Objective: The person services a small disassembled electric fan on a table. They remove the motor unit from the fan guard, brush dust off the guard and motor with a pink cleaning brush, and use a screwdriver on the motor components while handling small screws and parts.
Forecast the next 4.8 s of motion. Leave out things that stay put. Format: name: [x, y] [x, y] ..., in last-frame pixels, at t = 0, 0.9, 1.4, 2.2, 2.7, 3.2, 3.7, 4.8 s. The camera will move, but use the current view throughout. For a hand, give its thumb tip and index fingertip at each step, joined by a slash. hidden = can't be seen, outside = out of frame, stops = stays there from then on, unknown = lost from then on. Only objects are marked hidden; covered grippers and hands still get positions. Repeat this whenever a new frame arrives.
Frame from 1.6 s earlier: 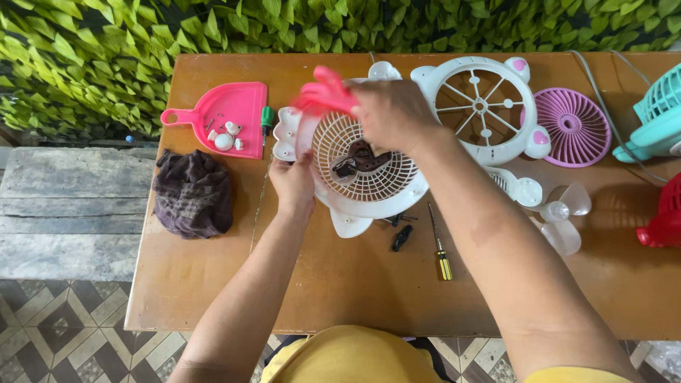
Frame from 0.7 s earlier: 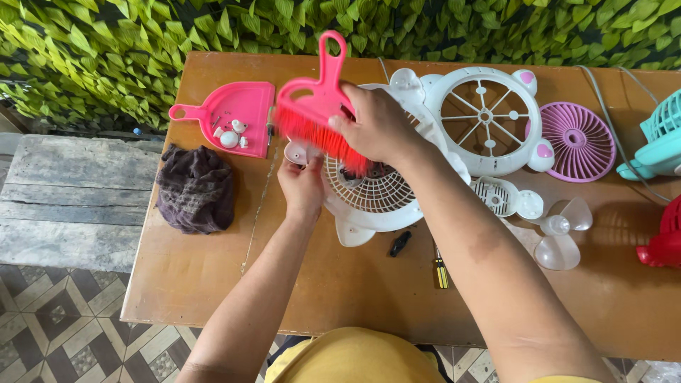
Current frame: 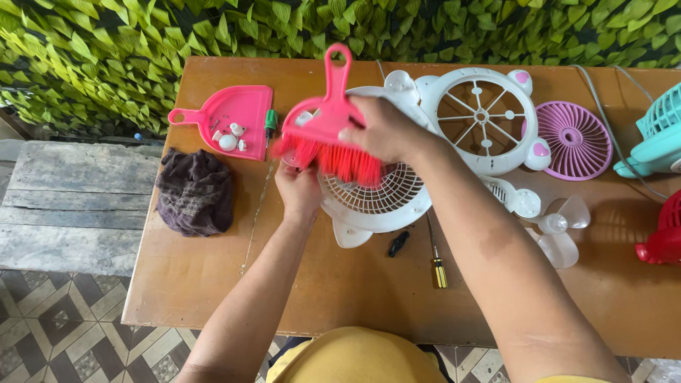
pink hand brush with red bristles: [332, 130] [361, 161] [373, 166] [364, 171] [383, 172] [401, 169] [427, 168] [409, 171]
white mesh fan guard: [367, 166] [356, 150] [351, 148] [361, 148] [366, 151] [370, 151] [373, 150] [376, 148]
left hand: [316, 152]/[308, 137] [287, 147]/[294, 138] [295, 150]/[292, 137] [309, 152]/[301, 143] [313, 157]/[303, 145] [318, 154]/[307, 142] [319, 151]/[311, 139] [326, 135]/[320, 124]
right hand: [342, 125]/[341, 103] [370, 151]/[369, 136] [371, 159]/[366, 147] [373, 162]/[370, 147] [396, 167]/[394, 152] [400, 172]/[394, 149] [422, 171]/[419, 155] [417, 177]/[413, 167]

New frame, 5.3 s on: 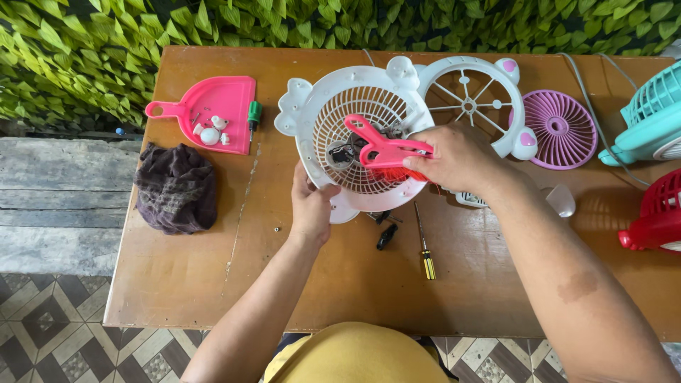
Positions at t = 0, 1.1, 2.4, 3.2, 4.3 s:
pink hand brush with red bristles: [392, 153] [389, 155] [437, 92] [468, 173] [482, 181]
white mesh fan guard: [360, 138] [354, 123] [344, 132] [321, 130] [335, 145]
yellow and black screwdriver: [425, 251] [425, 251] [425, 251] [425, 251] [403, 136]
left hand: [338, 187]/[324, 157] [312, 169]/[293, 132] [311, 176]/[293, 147] [350, 159]/[342, 125] [355, 166]/[347, 121]
right hand: [411, 165]/[412, 155] [414, 157]/[406, 150] [444, 105]/[455, 90] [476, 196]/[498, 187] [404, 148]/[412, 146]

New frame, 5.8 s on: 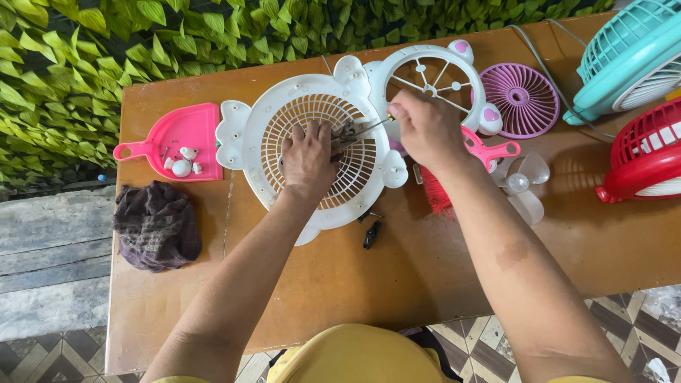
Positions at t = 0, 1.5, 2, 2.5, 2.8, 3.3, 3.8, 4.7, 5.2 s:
white mesh fan guard: [315, 150] [315, 154] [313, 156] [305, 151] [306, 149] [304, 151] [309, 156] [307, 157] [302, 158]
dark fan motor stator: [334, 143] [334, 145] [330, 146] [325, 148] [324, 148] [321, 146] [328, 148] [324, 149] [319, 150]
yellow and black screwdriver: [388, 118] [368, 112] [382, 117] [368, 118] [373, 120] [369, 128] [362, 132] stops
left hand: [336, 166]/[325, 125] [334, 168]/[318, 132] [332, 171]/[316, 132] [334, 172]/[314, 135] [329, 163]/[320, 139] [327, 160]/[310, 140] [324, 168]/[314, 133] [327, 171]/[313, 133] [324, 170]/[308, 131]
right hand: [393, 107]/[395, 108] [365, 109]/[374, 105] [378, 112]/[384, 112] [357, 121]/[367, 114] [368, 122]/[374, 116] [364, 131]/[370, 128] [368, 132]/[372, 130] [363, 140]/[369, 138] [366, 139]/[372, 137]

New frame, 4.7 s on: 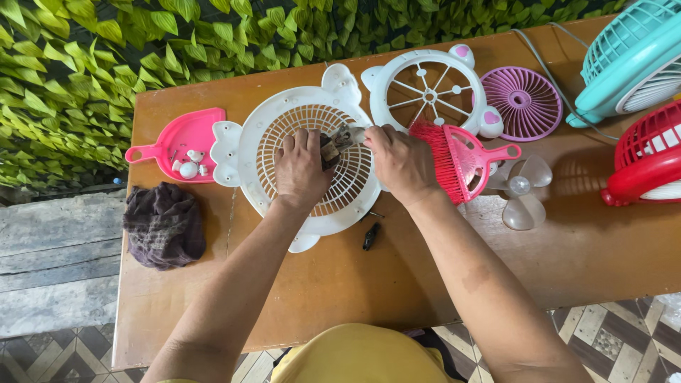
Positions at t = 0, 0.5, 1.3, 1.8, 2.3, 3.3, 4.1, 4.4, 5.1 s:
white mesh fan guard: [310, 159] [305, 160] [298, 153] [299, 149] [302, 153] [304, 158] [303, 157] [301, 153] [301, 148]
dark fan motor stator: [328, 150] [322, 151] [317, 152] [310, 155] [318, 154] [320, 154] [320, 153] [317, 154] [310, 157]
yellow and black screwdriver: [364, 134] [367, 129] [374, 133] [410, 115] [349, 90] [333, 117] [361, 102] [413, 124] [377, 192]
left hand: [331, 173]/[316, 133] [327, 172]/[311, 132] [325, 179]/[306, 133] [279, 140]/[280, 152] [320, 174]/[310, 143] [320, 177]/[311, 146] [320, 177]/[311, 145] [318, 173]/[308, 139] [284, 182]/[278, 165]
right hand: [367, 140]/[373, 138] [371, 139]/[377, 136] [388, 127]/[384, 131] [425, 110]/[419, 112] [349, 93]/[356, 84] [341, 126]/[348, 122] [366, 81]/[372, 85] [430, 121]/[426, 120] [369, 223]/[371, 201]

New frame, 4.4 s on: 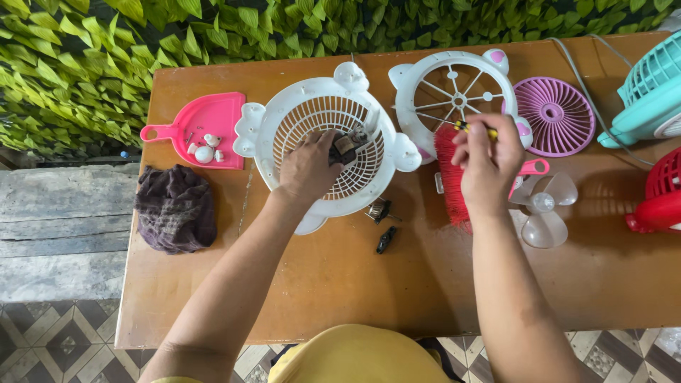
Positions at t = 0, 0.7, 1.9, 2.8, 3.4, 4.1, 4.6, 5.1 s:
yellow and black screwdriver: [461, 126] [415, 198] stops
small black motor bracket: [386, 239] [386, 239] [383, 248] [283, 152] [290, 159] [296, 150] [320, 130] [329, 143]
left hand: [340, 169]/[332, 131] [306, 176]/[302, 157] [315, 175]/[316, 165] [257, 150]/[268, 138] [279, 153]/[279, 139] [292, 150]/[291, 131] [321, 124]/[318, 115] [324, 133]/[335, 128]
right hand: [474, 124]/[469, 123] [391, 227]/[395, 204] [379, 252]/[381, 238] [386, 176]/[391, 160] [360, 161]/[346, 132] [359, 146]/[344, 133] [363, 156]/[355, 138] [362, 155]/[352, 136]

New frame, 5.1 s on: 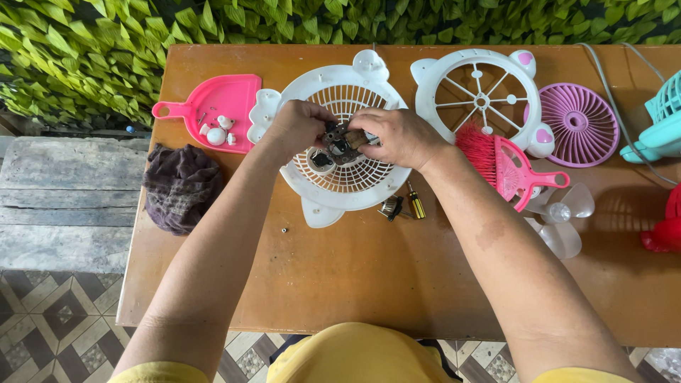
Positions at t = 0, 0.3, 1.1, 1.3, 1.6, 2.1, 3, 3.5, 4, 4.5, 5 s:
dark fan motor stator: [344, 143] [345, 143] [344, 141] [347, 139] [346, 136] [344, 134] [332, 139] [329, 138] [327, 136] [329, 129] [332, 130]
metal rotor with shaft: [390, 207] [390, 207] [390, 207] [390, 207] [390, 207] [390, 210] [353, 125] [336, 116] [331, 115] [332, 118] [338, 120]
left hand: [327, 125]/[339, 121] [331, 123]/[334, 129] [334, 132]/[338, 131] [335, 139]/[340, 132] [331, 136]/[337, 126] [330, 130]/[334, 124] [332, 118]/[337, 123] [332, 118]/[340, 118] [327, 113]/[338, 113] [321, 110]/[335, 110] [326, 115]/[333, 113]
right hand: [363, 151]/[355, 131] [364, 152]/[357, 132] [362, 148]/[352, 127] [364, 148]/[354, 125] [363, 140]/[358, 107] [383, 226]/[396, 197] [349, 127]/[361, 142] [328, 123]/[345, 110] [327, 119]/[343, 111] [331, 141]/[332, 107] [344, 141]/[338, 108]

